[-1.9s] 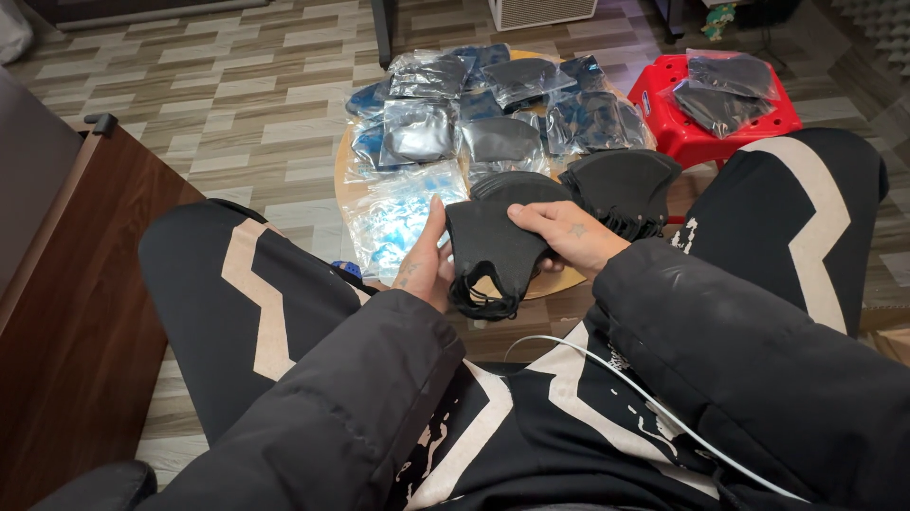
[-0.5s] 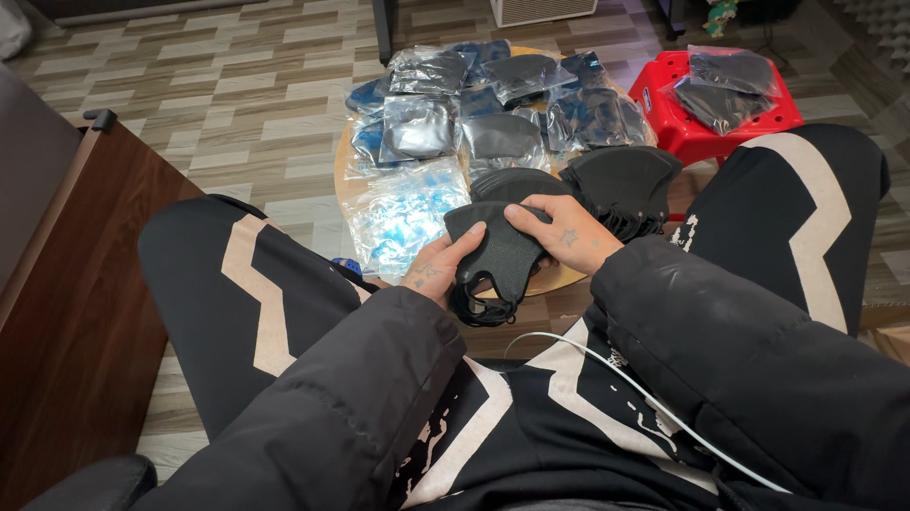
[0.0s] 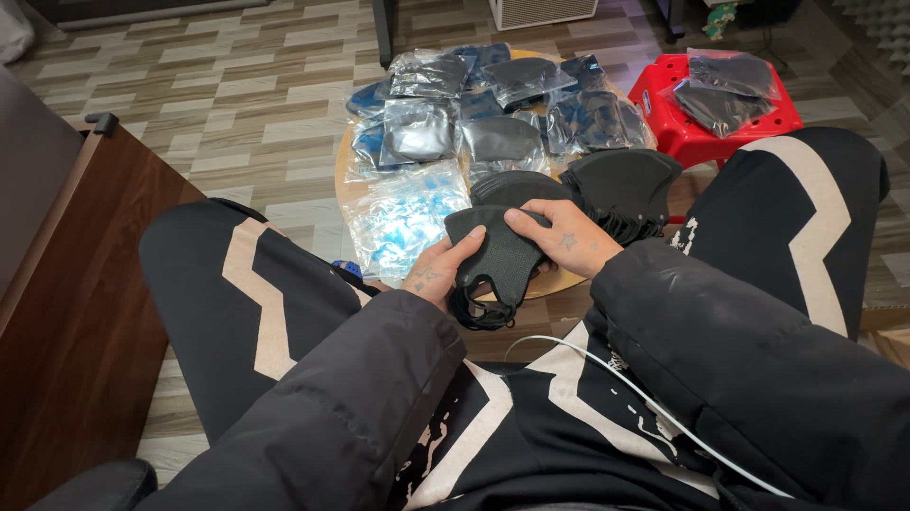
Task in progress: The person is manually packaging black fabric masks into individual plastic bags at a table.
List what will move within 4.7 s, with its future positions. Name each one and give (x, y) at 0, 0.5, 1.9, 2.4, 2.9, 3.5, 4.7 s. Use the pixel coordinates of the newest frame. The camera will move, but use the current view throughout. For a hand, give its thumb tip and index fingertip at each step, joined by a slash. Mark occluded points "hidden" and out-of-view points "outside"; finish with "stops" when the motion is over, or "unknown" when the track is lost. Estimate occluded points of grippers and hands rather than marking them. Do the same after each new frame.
stack of black fabric masks: (493, 253) (490, 254) (456, 246) (450, 243) (470, 266) (487, 252) (511, 229)
black fabric mask: (515, 186) (515, 186) (521, 204) (544, 210) (480, 246) (490, 245) hidden
left hand: (484, 229)/(480, 232) (484, 230)/(476, 229) (448, 225)/(414, 229) (430, 224)/(403, 229) (474, 226)/(446, 220) (458, 214)/(462, 220) (484, 219)/(473, 214)
right hand: (505, 213)/(506, 231) (503, 218)/(504, 234) (557, 194)/(558, 185) (569, 181)/(569, 179) (511, 227)/(517, 222) (503, 217)/(503, 237) (506, 211)/(513, 209)

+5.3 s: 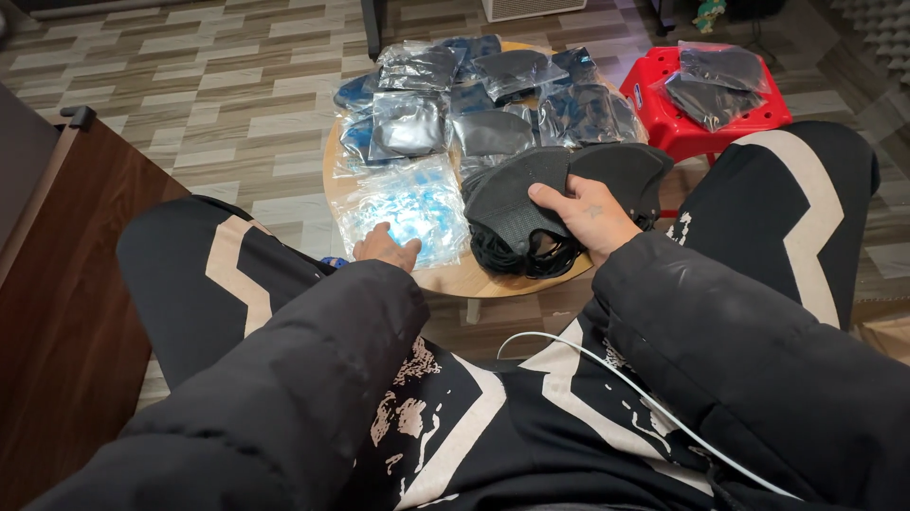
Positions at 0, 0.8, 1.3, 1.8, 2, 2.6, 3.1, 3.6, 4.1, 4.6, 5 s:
stack of black fabric masks: (518, 206) (515, 204) (513, 207) (514, 207) (513, 207) (511, 208) (522, 120) (498, 167) (484, 215) (492, 201) (479, 200)
clear plastic bag: (401, 210) (401, 210) (401, 210) (404, 211) (405, 207) (394, 198) (373, 182) (449, 210) (464, 208) (468, 201) (457, 200)
left hand: (415, 240)/(385, 228) (400, 236)/(376, 231) (381, 246)/(370, 240) (385, 220)/(351, 213) (392, 214)/(373, 216) (379, 199)/(379, 197) (414, 177)/(406, 176) (463, 199)/(459, 187) (482, 206)/(481, 179) (446, 178)/(434, 167) (472, 190)/(462, 182)
right hand: (524, 188)/(529, 189) (522, 189)/(526, 188) (519, 188)/(524, 191) (518, 188)/(524, 188) (516, 189)/(522, 189) (515, 193)/(520, 189) (536, 116)/(533, 86) (506, 160)/(483, 140) (506, 210)/(493, 205) (505, 194)/(516, 185) (484, 196)/(495, 182)

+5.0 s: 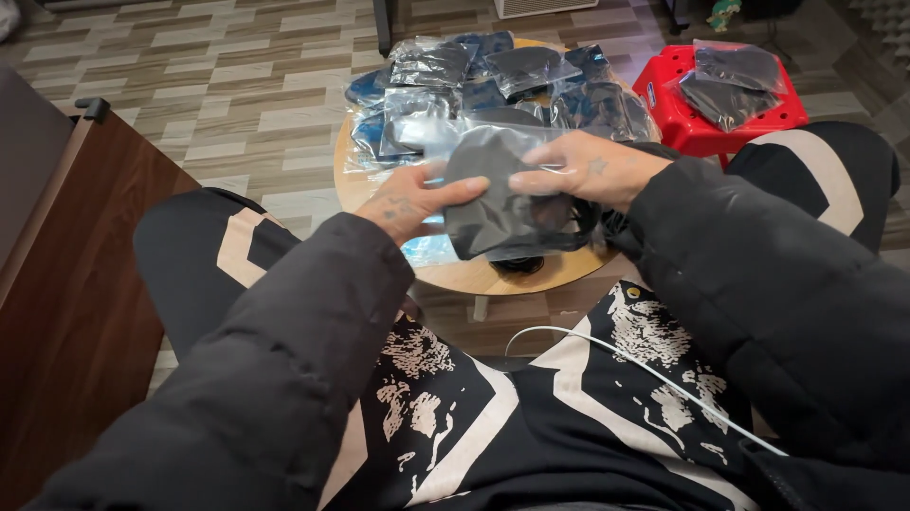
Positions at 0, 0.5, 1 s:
stack of black fabric masks: (498, 196) (430, 144) (524, 95)
clear plastic bag: (493, 192) (430, 126) (522, 85)
left hand: (492, 186)/(480, 177) (422, 131)/(416, 139) (493, 128)/(497, 130)
right hand: (503, 191)/(513, 178) (568, 141)/(562, 144) (584, 131)/(581, 147)

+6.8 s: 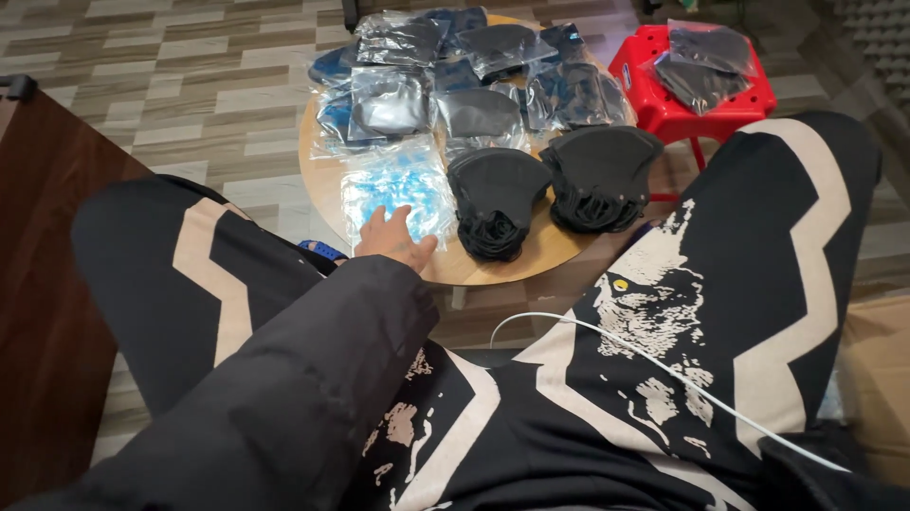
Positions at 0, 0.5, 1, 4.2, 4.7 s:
bundle of blue-printed plastic bags: hidden hidden hidden (569, 44) (473, 120)
left hand: (431, 237)/(404, 211) (429, 230)/(408, 208) (434, 234)/(414, 213) (558, 30)/(543, 9) (452, 122)/(417, 148)

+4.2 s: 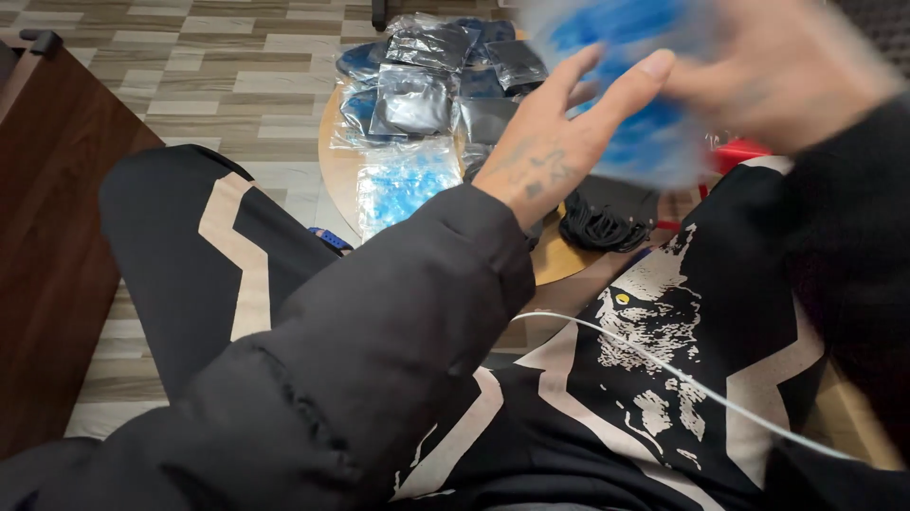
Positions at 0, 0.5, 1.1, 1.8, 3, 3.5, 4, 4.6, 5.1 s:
bundle of blue-printed plastic bags: (626, 78) (533, 137) (455, 164) (411, 193) (410, 185) stops
black fabric mask: (518, 191) (518, 191) (518, 191) (518, 191) (519, 192) (492, 215) (455, 220) (453, 220) (432, 199)
black fabric mask: hidden hidden hidden hidden hidden hidden (520, 187) (522, 191) (493, 225)
left hand: (656, 68)/(604, 44) (504, 136)/(455, 156) (423, 172)/(377, 171) (404, 182)/(356, 165) (449, 215)/(433, 197) (516, 188)/(491, 195) (449, 205)/(430, 212) (448, 205)/(424, 210) (426, 200)/(413, 213)
right hand: (670, 68)/(662, 58) (574, 116)/(581, 93) (593, 161)/(598, 161) (602, 188)/(598, 180) (561, 192)/(565, 170) (522, 203)/(517, 188) (542, 228)/(538, 212) (564, 196)/(571, 175) (533, 208)/(522, 203)

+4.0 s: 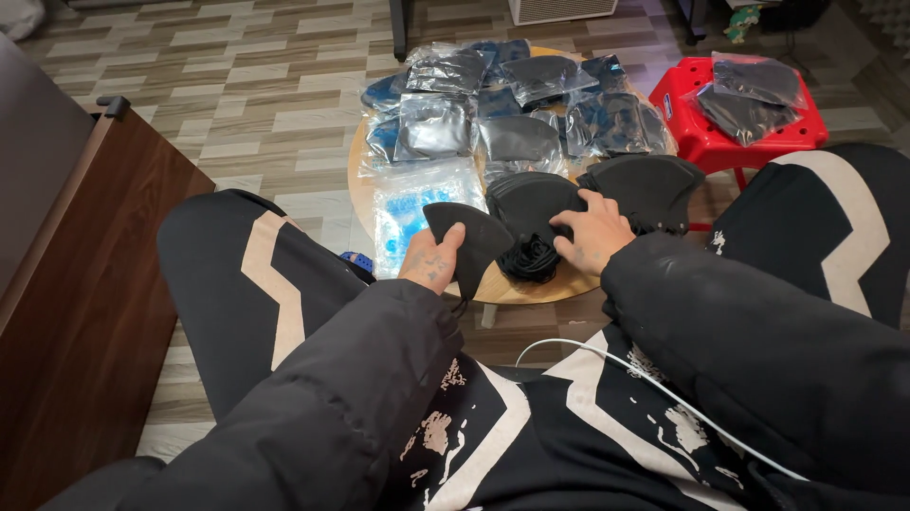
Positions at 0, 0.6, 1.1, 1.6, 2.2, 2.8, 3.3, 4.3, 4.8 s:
black fabric mask: (471, 238) (468, 239) (449, 220) (484, 247) hidden hidden hidden hidden hidden
black fabric mask: (535, 202) (535, 205) (508, 241) (495, 239) (509, 230) (489, 235) (470, 239) hidden hidden
black fabric mask: hidden hidden (532, 190) (532, 190) (532, 190) (532, 190) (532, 190) (490, 237) (499, 232)
left hand: (462, 226)/(447, 233) (460, 225)/(440, 231) (441, 221)/(431, 234) (474, 188)/(471, 221) (458, 191)/(475, 181) (477, 212)/(469, 224) (462, 219)/(445, 227) (475, 207)/(464, 216) (463, 174)/(485, 202)
right hand: (559, 241)/(555, 225) (578, 208)/(583, 186) (546, 222)/(535, 217) (532, 226)/(529, 229) (533, 206)/(524, 220) (525, 206)/(522, 215) (550, 236)/(550, 221) (537, 217)/(534, 209) (535, 216)/(543, 213)

